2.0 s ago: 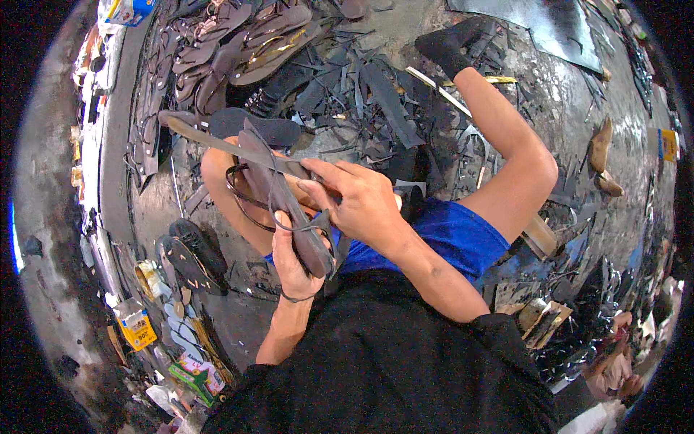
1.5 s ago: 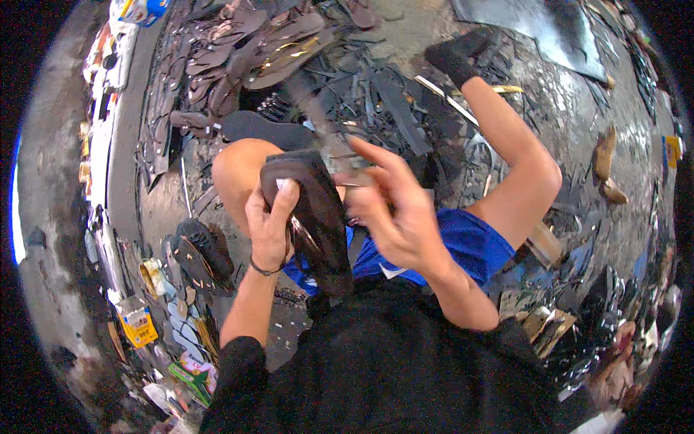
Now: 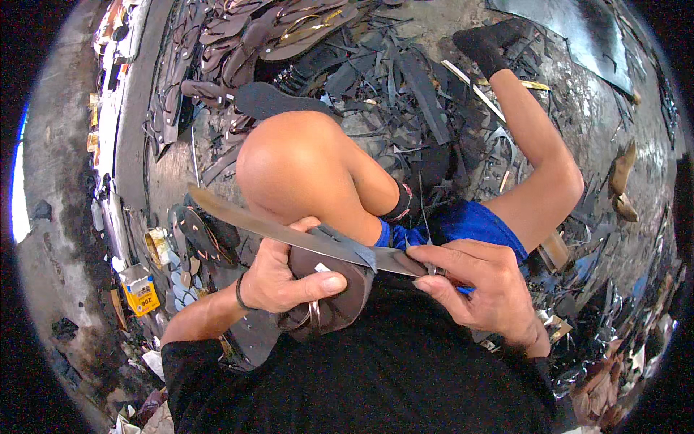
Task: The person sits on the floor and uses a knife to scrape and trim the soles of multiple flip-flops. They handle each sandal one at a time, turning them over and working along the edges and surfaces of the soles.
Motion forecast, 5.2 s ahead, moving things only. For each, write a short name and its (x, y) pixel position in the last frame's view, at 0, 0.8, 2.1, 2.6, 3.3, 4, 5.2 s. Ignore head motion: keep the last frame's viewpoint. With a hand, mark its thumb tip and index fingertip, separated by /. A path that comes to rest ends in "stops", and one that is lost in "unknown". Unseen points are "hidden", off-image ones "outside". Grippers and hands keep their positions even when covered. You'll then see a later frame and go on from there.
brown flip-flop with dark straps: (327, 288) outside (250, 37) hidden hidden hidden hidden
long black rubber sheet with attached flip-flops: hidden outside (234, 10) (111, 47) hidden hidden (451, 20)
left hand: (338, 282)/(339, 241) (187, 79)/(201, 73) (274, 180)/(259, 184) (279, 164)/(264, 168) (282, 52)/(242, 49) unknown
right hand: (418, 286)/(418, 255) (560, 228)/(567, 229) outside unknown

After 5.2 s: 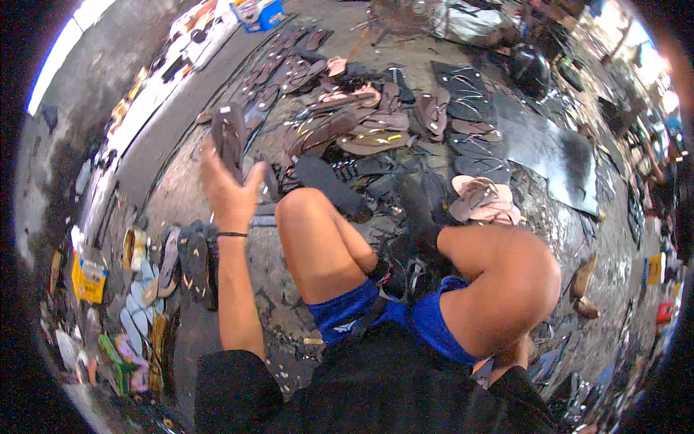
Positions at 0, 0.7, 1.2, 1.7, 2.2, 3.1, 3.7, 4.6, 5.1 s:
long black rubber sheet with attached flip-flops: (477, 163) (454, 172) (445, 186) (440, 192) (442, 190) (439, 191) (471, 176) (487, 172) (471, 159)
brown flip-flop with shiny bronze straps: hidden (422, 200) (419, 208) (415, 214) (410, 207) hidden hidden hidden hidden
brown flip-flop with wide straps: (229, 139) (421, 116) (421, 116) (421, 116) (421, 116) (415, 108) (417, 116) stops
left hand: (261, 165)/(220, 144) (436, 230)/(429, 222) (427, 232)/(415, 218) (379, 236)/(396, 202) (377, 213)/(395, 197) (399, 99)/(395, 96) (447, 196)/(430, 194) (449, 171)/(431, 170) (452, 200)/(440, 197)
right hand: (508, 227)/(499, 235) (478, 254)/(502, 242) (452, 227)/(472, 231) (462, 278)/(474, 275) (467, 270)/(475, 267) (464, 276)/(467, 271) (509, 195)/(498, 206) (499, 225)/(500, 221) (497, 202)/(494, 219)

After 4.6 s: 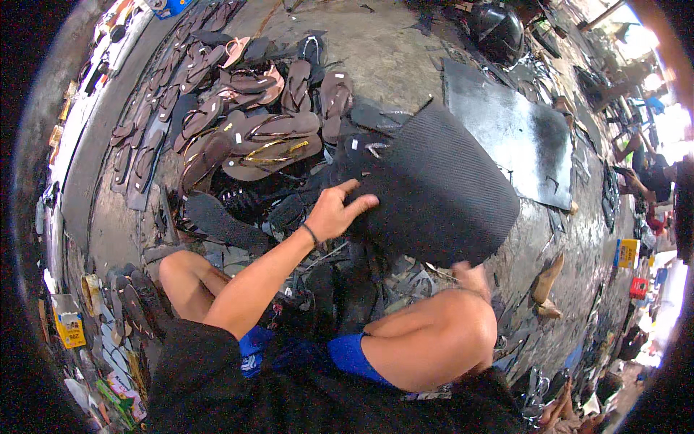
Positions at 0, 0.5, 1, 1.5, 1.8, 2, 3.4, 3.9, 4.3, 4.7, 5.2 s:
long knife with wooden handle: hidden hidden hidden hidden hidden hidden (430, 361) (410, 353) (376, 339) (337, 300) hidden
long black rubber sheet with attached flip-flops: (434, 184) (415, 161) (430, 137) (411, 124) (449, 136) (486, 155) (466, 206) (496, 224) (464, 241) (461, 245) (470, 257)
black flip-flop with silver straps: hidden hidden hidden hidden hidden hidden (359, 197) (443, 198) (361, 250) (363, 253) (371, 272)
brown flip-flop with shiny bronze straps: hidden hidden hidden hidden hidden hidden (388, 199) (451, 185) (400, 243) (402, 249) (415, 268)
black rubber offcut strip: hidden hidden hidden hidden hidden hidden (317, 165) (394, 164) (303, 213) (299, 225) (298, 239)
left hand: (373, 198)/(354, 186) (379, 232)/(366, 221) (398, 124)/(376, 129) (372, 128)/(351, 132) (403, 146)/(397, 158) (350, 101)/(374, 120) (341, 222)/(336, 228) (427, 208)/(431, 210) (326, 273)/(335, 285) (317, 288)/(318, 313) (298, 308)/(305, 340)
right hand: (446, 251)/(451, 237) (450, 211)/(447, 225) (453, 196)/(459, 195) (434, 148)/(443, 157) (490, 126)/(506, 118) (530, 177)/(541, 146) (419, 369)/(416, 371) (402, 378)/(414, 372) (362, 372)/(368, 359) (331, 356)/(339, 349) (302, 262)/(311, 246)

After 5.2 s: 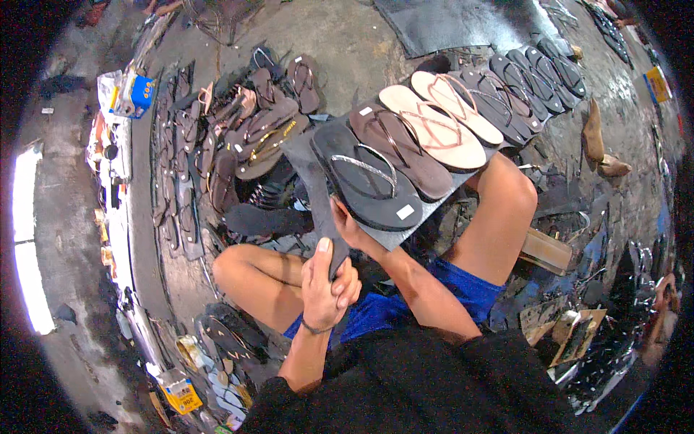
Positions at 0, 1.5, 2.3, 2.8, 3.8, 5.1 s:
long knife with wooden handle: hidden (395, 227) (343, 169) (301, 172) (307, 304) (325, 217)
black flip-flop with silver straps: (367, 177) (336, 188) (340, 206) (329, 298) (289, 342) (299, 256)
brown flip-flop with shiny bronze straps: (400, 151) (372, 158) (382, 170) (388, 168) stops
black rubber offcut strip: (317, 195) (258, 217) stops
left hand: (316, 238)/(336, 270) (339, 214)/(346, 207) (341, 230)/(350, 221) (292, 270)/(295, 249) (277, 313)/(285, 295) (299, 257)/(315, 234)
right hand: (332, 215)/(333, 197) (402, 264)/(414, 255) (352, 203)/(355, 182) (307, 245)/(317, 221) (374, 318)/(366, 295) (367, 263)/(367, 240)

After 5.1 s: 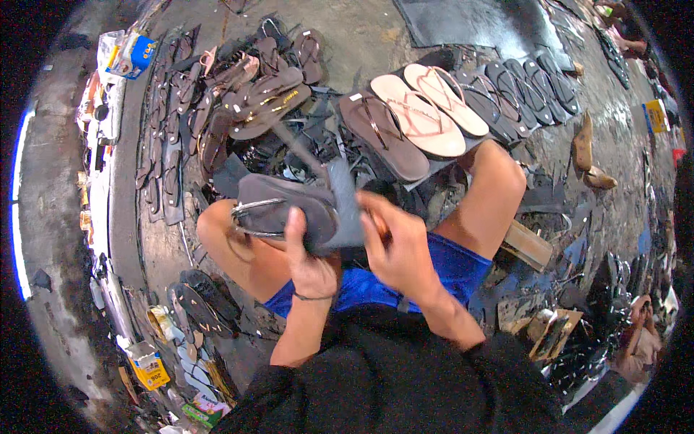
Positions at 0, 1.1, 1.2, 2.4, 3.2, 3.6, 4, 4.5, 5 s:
long knife with wooden handle: (320, 171) (339, 252) (337, 253) (273, 191) (285, 195) (324, 294) (294, 259) (259, 241) (376, 153)
black flip-flop with silver straps: (287, 212) (286, 225) (287, 229) (277, 236) (277, 265) (259, 290) (274, 286) (285, 299) (245, 193)
left hand: (289, 212)/(306, 192) (283, 240)/(300, 221) (288, 245)/(304, 224) (277, 251)/(297, 250) (239, 220)/(241, 210) (209, 238)/(231, 227) (251, 248)/(247, 233) (277, 268)/(272, 242) (268, 201)/(265, 184)
right hand: (358, 222)/(360, 199) (389, 289)/(392, 269) (386, 287)/(388, 268) (302, 213)/(303, 196) (338, 252)/(333, 226) (379, 317)/(377, 299) (364, 285)/(360, 261) (320, 245)/(311, 228) (414, 226)/(418, 200)

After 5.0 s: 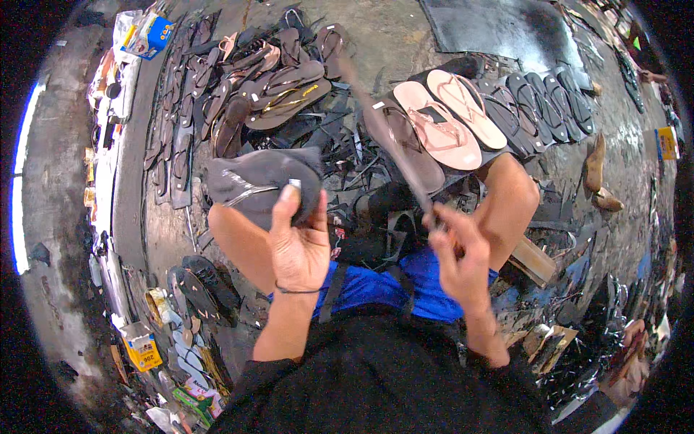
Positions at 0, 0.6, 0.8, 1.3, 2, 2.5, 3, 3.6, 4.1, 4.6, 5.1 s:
long knife with wooden handle: (399, 157) (349, 253) (319, 246) (319, 267) (325, 134) (451, 203) (399, 178) hidden hidden (328, 266) (295, 214)
long black rubber sheet with attached flip-flops: (483, 117) (483, 117) (483, 117) (483, 117) (483, 117) (492, 117) (487, 118) (483, 122) (482, 117) (468, 123) (468, 123)
black flip-flop with silver straps: (264, 187) (295, 234) (292, 243) (284, 249) (235, 198) hidden hidden hidden hidden hidden hidden
brown flip-flop with shiny bronze straps: (403, 146) (403, 146) (403, 146) (403, 146) (403, 146) (382, 125) (364, 134) (372, 157) (342, 174) (282, 219) (286, 224)
left hand: (287, 197)/(285, 179) (317, 269)/(321, 249) (316, 282)/(319, 263) (288, 282)/(302, 272) (256, 228)/(270, 203) (402, 137)/(407, 136) (369, 142)/(381, 152) (379, 164)/(393, 169) (348, 198)/(358, 188) (275, 245)/(300, 243) (280, 247)/(304, 249)
right hand: (430, 235)/(436, 209) (395, 292)/(398, 274) (359, 279)/(362, 263) (363, 299)/(364, 282) (335, 193)/(336, 184) (438, 269)/(443, 252) (407, 230)/(416, 220) (385, 209)/(394, 194) (357, 136)/(369, 132) (381, 296)/(377, 277) (334, 245)/(333, 221)

